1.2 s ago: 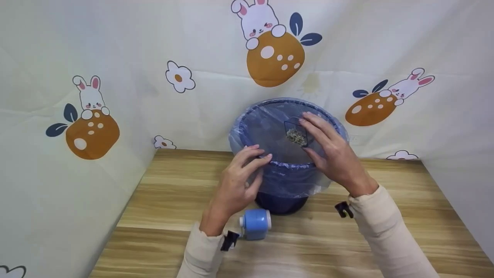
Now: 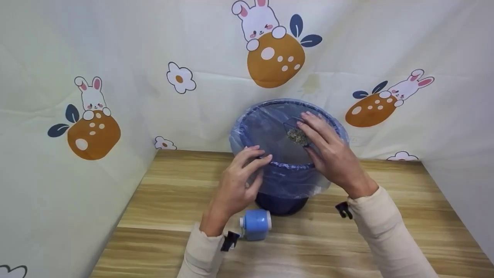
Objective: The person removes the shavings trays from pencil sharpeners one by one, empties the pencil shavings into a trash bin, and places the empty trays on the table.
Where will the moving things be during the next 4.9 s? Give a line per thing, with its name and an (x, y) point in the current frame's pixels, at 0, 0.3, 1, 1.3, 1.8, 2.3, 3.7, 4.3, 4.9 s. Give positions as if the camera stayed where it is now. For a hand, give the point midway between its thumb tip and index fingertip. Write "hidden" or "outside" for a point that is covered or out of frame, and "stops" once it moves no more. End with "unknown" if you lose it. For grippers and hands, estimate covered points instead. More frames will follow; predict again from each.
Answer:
clear plastic shavings tray: (297, 131) (297, 131) (296, 130) (296, 130) (295, 129) (294, 129) (293, 129) (299, 132) (308, 131)

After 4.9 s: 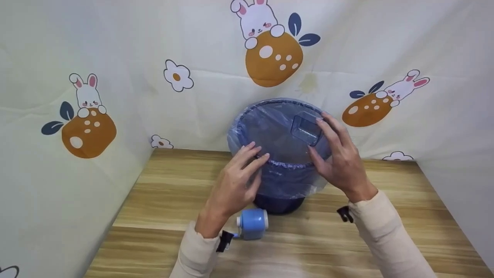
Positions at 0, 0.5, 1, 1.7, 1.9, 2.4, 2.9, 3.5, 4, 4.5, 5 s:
clear plastic shavings tray: (306, 130) (316, 132) (325, 138) (339, 145) (343, 147) (353, 157) (356, 171) (340, 190) (333, 203) (329, 212) (330, 215)
left hand: (261, 166) (259, 165) (257, 167) (254, 173) (253, 175) (244, 178) (235, 181) (230, 185) (228, 187) (227, 190) (226, 192)
right hand: (311, 137) (321, 139) (329, 145) (343, 151) (347, 155) (356, 164) (359, 179) (343, 196) (336, 208) (331, 217) (332, 219)

